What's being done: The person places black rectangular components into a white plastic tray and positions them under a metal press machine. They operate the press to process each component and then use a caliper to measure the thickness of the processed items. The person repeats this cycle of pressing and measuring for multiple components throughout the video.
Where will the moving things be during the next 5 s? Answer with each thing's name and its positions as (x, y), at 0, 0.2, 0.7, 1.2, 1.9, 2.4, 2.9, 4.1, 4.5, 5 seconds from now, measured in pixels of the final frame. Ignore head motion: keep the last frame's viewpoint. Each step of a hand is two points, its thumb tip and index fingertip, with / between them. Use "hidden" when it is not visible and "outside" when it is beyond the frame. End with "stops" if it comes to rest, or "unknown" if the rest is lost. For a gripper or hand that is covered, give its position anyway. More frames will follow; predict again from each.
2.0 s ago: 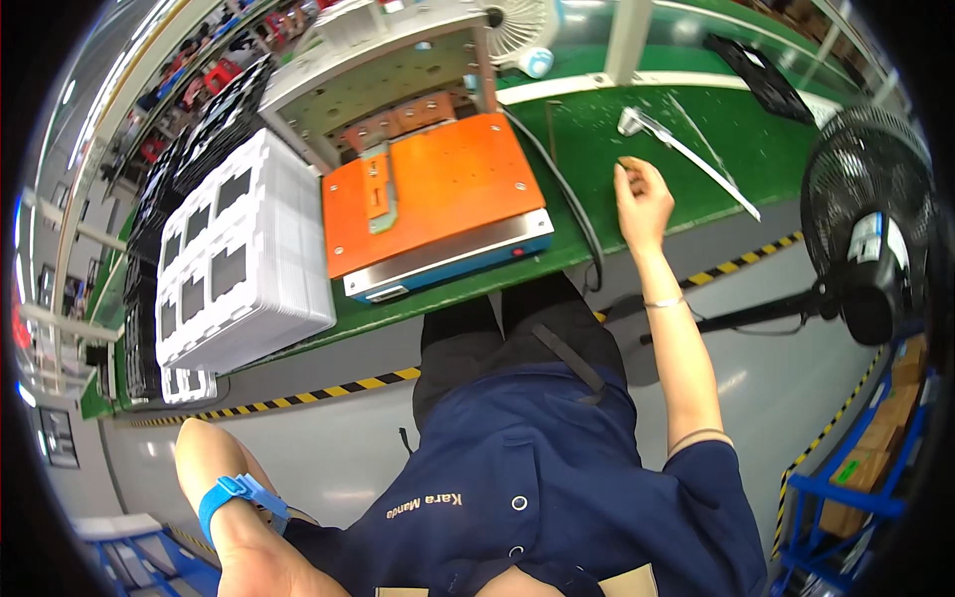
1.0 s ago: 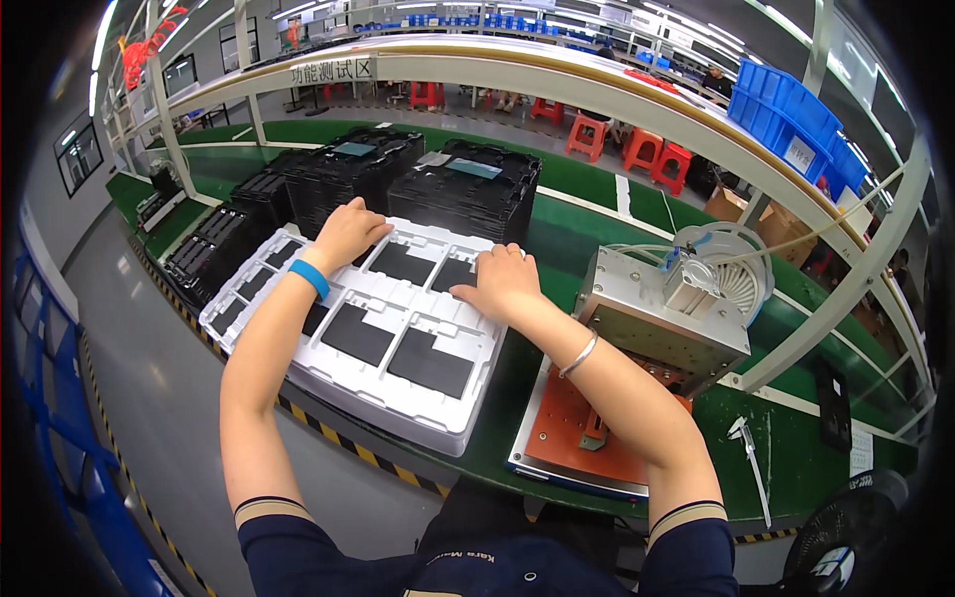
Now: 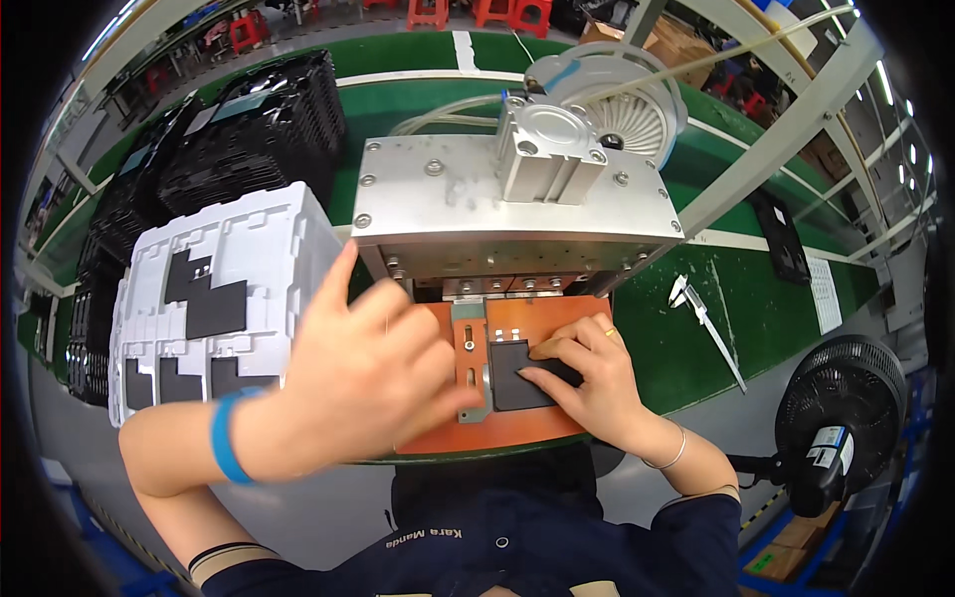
black L-shaped battery cell: (522, 381) (518, 385) (522, 393) (521, 385) (517, 349) (517, 357) (518, 353) (537, 371) (549, 367) (589, 341)
left hand: (440, 390)/(412, 355) (467, 456)/(474, 389) (466, 486)/(499, 412) (472, 490)/(499, 411) (481, 458)/(503, 382) (480, 461)/(505, 387) (480, 459)/(506, 385) (476, 447)/(492, 399) (472, 445)/(489, 397) (467, 445)/(488, 401)
right hand: (533, 373)/(539, 351) (526, 369)/(520, 346) (528, 372)/(506, 344) (543, 419)/(542, 376) (532, 382)/(539, 350) (532, 385)/(542, 355) (532, 384)/(548, 359) (536, 403)/(556, 344) (556, 402)/(572, 357) (603, 345)/(625, 324)

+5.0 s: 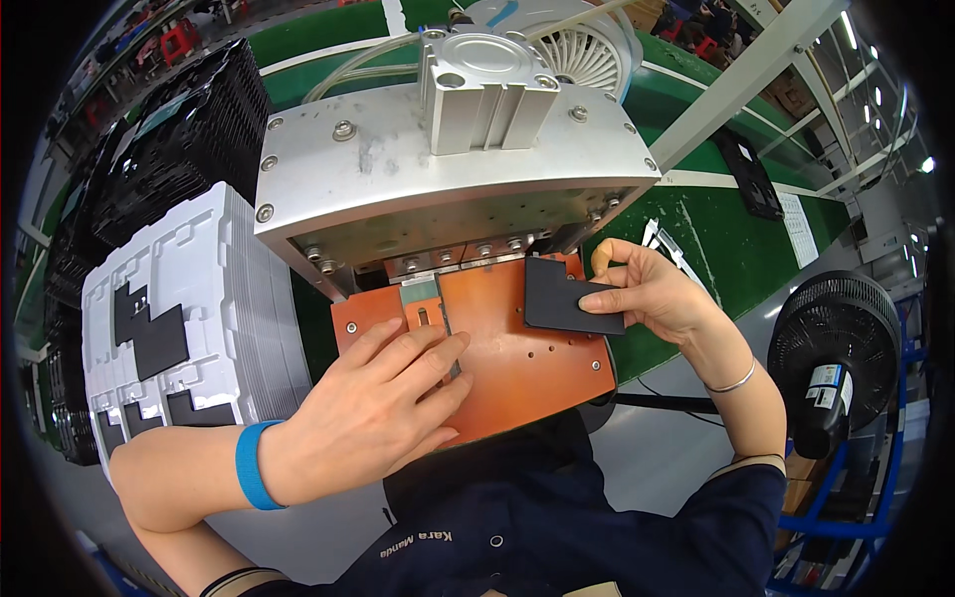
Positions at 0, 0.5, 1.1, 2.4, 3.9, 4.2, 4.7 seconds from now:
black L-shaped battery cell: (564, 301) (525, 345) (89, 311) (98, 334) stops
black L-shaped battery cell: (158, 342) (158, 342) (158, 342) (492, 359) (485, 320) (488, 325) (489, 335)
left hand: (447, 437)/(462, 385) (468, 397)/(439, 387) (70, 317)/(69, 307) (463, 469)/(482, 392) (461, 451)/(470, 352) (462, 450)/(473, 358) (460, 453)/(473, 362)
right hand: (580, 305)/(601, 279) (548, 361)/(575, 327) (243, 380)/(210, 344) (500, 348)/(482, 316) (508, 354)/(508, 318) (510, 358)/(514, 325) (511, 361)/(515, 330)

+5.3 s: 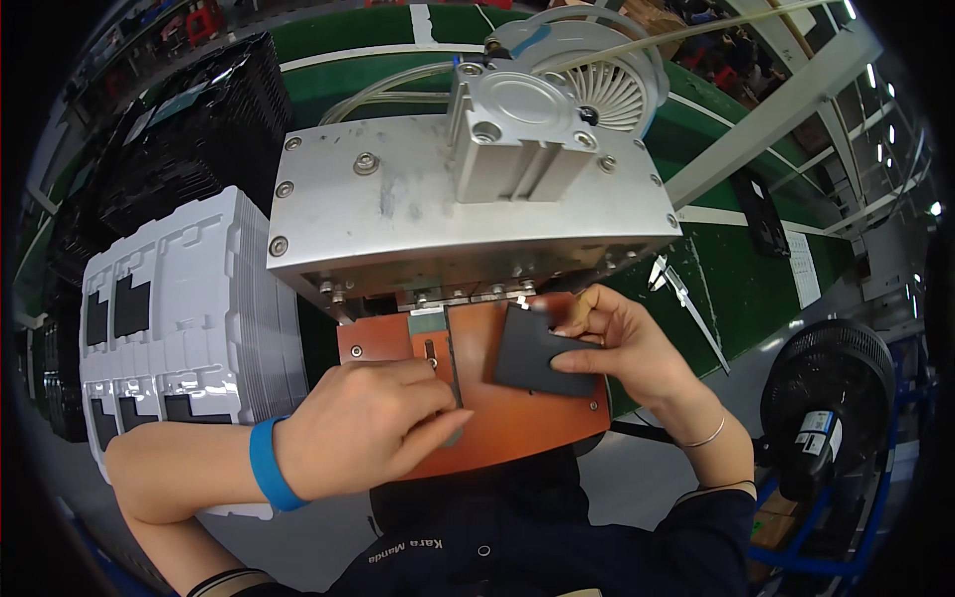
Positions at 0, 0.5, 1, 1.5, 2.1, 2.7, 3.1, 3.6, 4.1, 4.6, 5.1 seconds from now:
black L-shaped battery cell: (537, 357) (540, 387) (367, 433) (200, 281) hidden hidden hidden (196, 282) stops
black L-shaped battery cell: (131, 307) (131, 307) (131, 307) (130, 309) (128, 310) (104, 288) (409, 412) (489, 386) (488, 390) (492, 385) (483, 348)
black L-shaped battery cell: (136, 413) (136, 413) (136, 413) (136, 413) (165, 434) (166, 430) (208, 340) (188, 337) stops
left hand: (455, 428)/(441, 413) (486, 421)/(463, 423) (329, 435)/(319, 443) (163, 273)/(157, 291) (167, 418)/(156, 411) (165, 397)/(151, 402) (216, 305)/(194, 310) (439, 484)/(439, 432) (451, 510)/(479, 430) (450, 508)/(477, 424) (456, 471)/(470, 377)
right hand: (558, 362)/(577, 330) (557, 384)/(575, 356) (557, 322)/(552, 288) (487, 377)/(474, 355) (160, 330)/(154, 290) (123, 294)/(108, 264) (450, 412)/(442, 374) (503, 367)/(497, 349) (501, 368)/(477, 337) (510, 394)/(501, 355) (507, 387)/(509, 349)

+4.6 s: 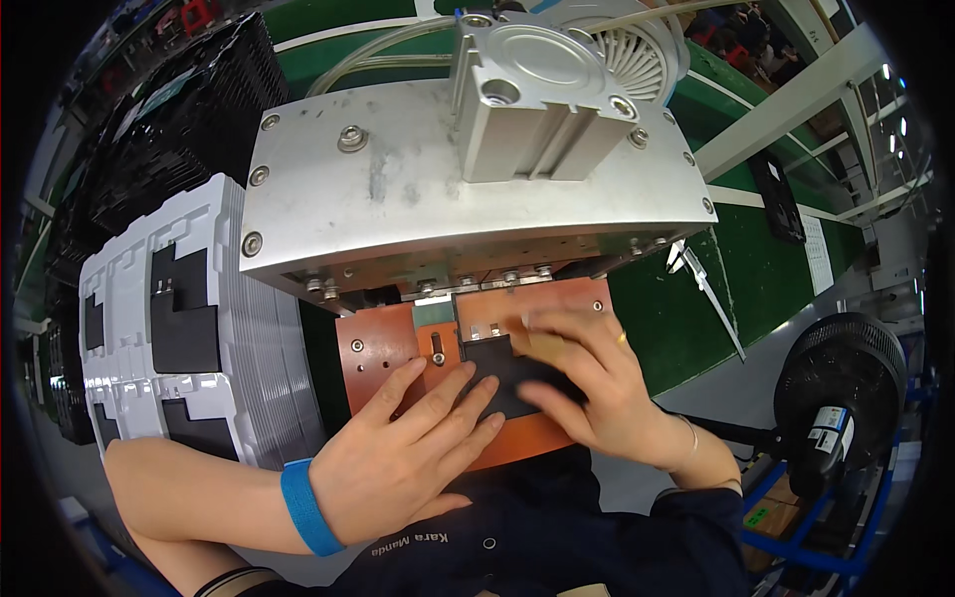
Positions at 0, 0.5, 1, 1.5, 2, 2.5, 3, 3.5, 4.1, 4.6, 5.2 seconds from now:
black L-shaped battery cell: (507, 378) (498, 336) (497, 337) (505, 366) (507, 342) (448, 407) (148, 290) (132, 308) (125, 306) stops
black L-shaped battery cell: (182, 334) (182, 334) (182, 334) (182, 334) (182, 334) (182, 334) (183, 322) (374, 403) (507, 380) (507, 383) (503, 366)
left hand: (462, 505)/(491, 419) (468, 467)/(483, 369) (467, 478)/(498, 385) (465, 481)/(495, 395) (475, 468)/(499, 397) (410, 420)/(411, 389) (117, 300)/(105, 285) (145, 360)/(131, 308) (464, 492)/(494, 411) (462, 498)/(492, 414) (467, 494)/(488, 398)
right hand: (526, 387)/(518, 346) (522, 378)/(526, 339) (524, 386)/(526, 347) (525, 395)/(528, 353) (531, 387)/(533, 351) (475, 427)/(478, 357) (216, 361)/(196, 313) (441, 432)/(405, 387) (519, 365)/(496, 335) (519, 361)/(490, 332) (527, 406)/(529, 362)

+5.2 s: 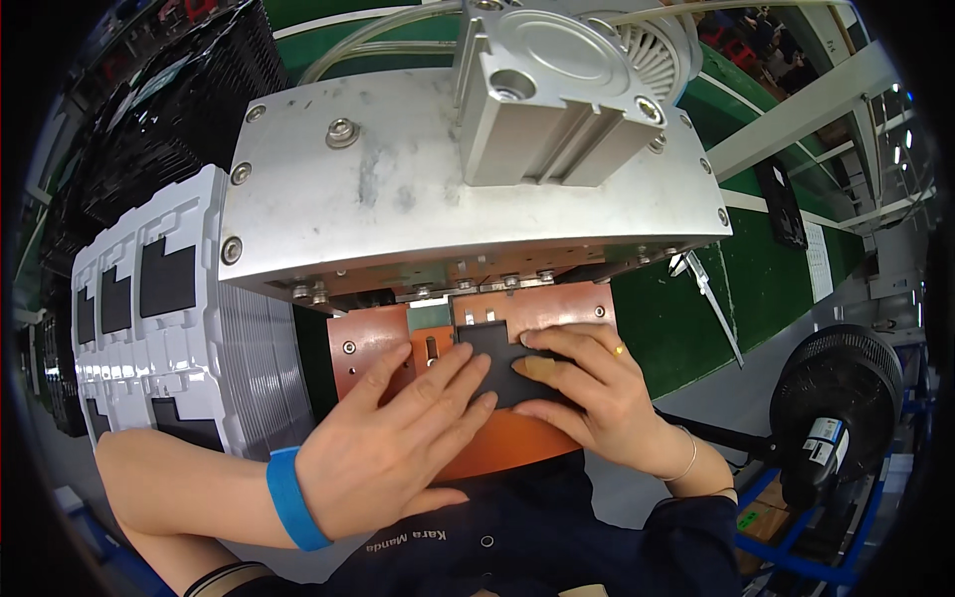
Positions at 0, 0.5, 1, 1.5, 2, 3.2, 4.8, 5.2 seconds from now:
black L-shaped battery cell: (500, 369) (497, 342) (499, 350) (497, 341) (538, 379) (130, 421) stops
black L-shaped battery cell: (184, 425) (184, 425) (184, 425) (184, 425) (184, 425) (172, 427) (504, 397) (503, 380)
black L-shaped battery cell: hidden hidden hidden hidden hidden (121, 400) (137, 343) (137, 343)
left hand: (459, 498)/(483, 401) (465, 475)/(480, 376) (462, 473)/(478, 376) (467, 472)/(479, 378) (469, 418)/(462, 380) (106, 369)/(107, 376) (463, 515)/(476, 425) (466, 516)/(480, 413)
right hand: (523, 410)/(527, 365) (521, 388)/(526, 347) (521, 392)/(526, 348) (520, 386)/(524, 351) (550, 391)/(567, 356) (201, 430)/(187, 384) (506, 373)/(474, 344) (531, 416)/(532, 370)

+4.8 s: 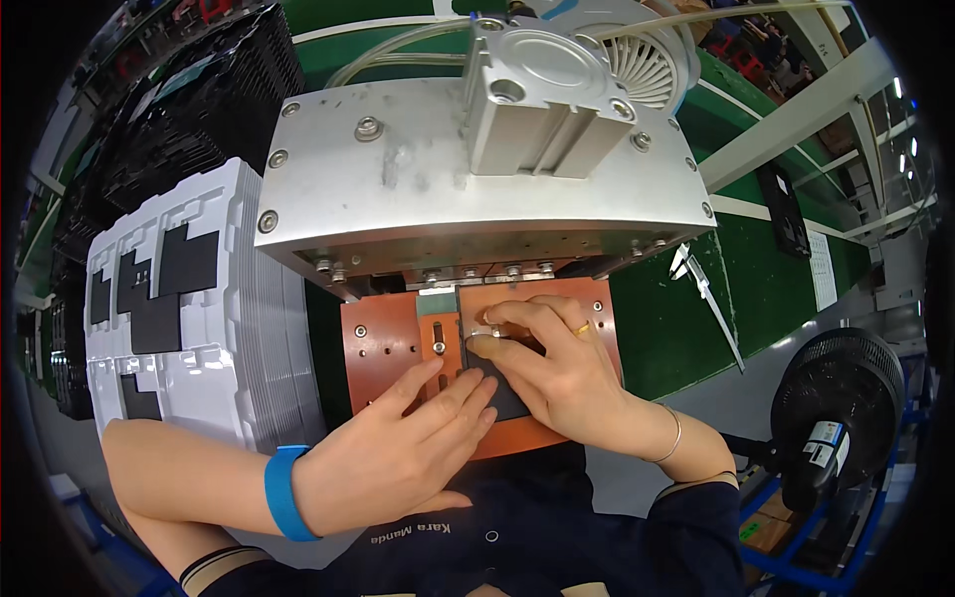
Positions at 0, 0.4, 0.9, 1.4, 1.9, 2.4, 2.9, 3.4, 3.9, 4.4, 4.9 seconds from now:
black L-shaped battery cell: (504, 385) (504, 368) (498, 333) (500, 338) (505, 361) (501, 337) (546, 346) (528, 400) (292, 426) (100, 384) (115, 394)
left hand: (462, 502)/(478, 413) (465, 502)/(482, 400) (465, 475)/(484, 372) (467, 476)/(482, 378) (464, 480)/(480, 384) (471, 471)/(483, 380) (460, 429)/(470, 395) (482, 423)/(445, 423) (254, 449)/(259, 428) (82, 395)/(85, 382) (132, 414)/(121, 391)
right hand: (507, 364)/(477, 333) (531, 407)/(532, 360) (523, 377)/(526, 336) (524, 381)/(528, 340) (523, 393)/(530, 345) (525, 378)/(528, 342) (565, 350)/(580, 316) (550, 396)/(573, 369) (566, 304)/(571, 272) (379, 367)/(354, 352) (193, 336)/(167, 301)

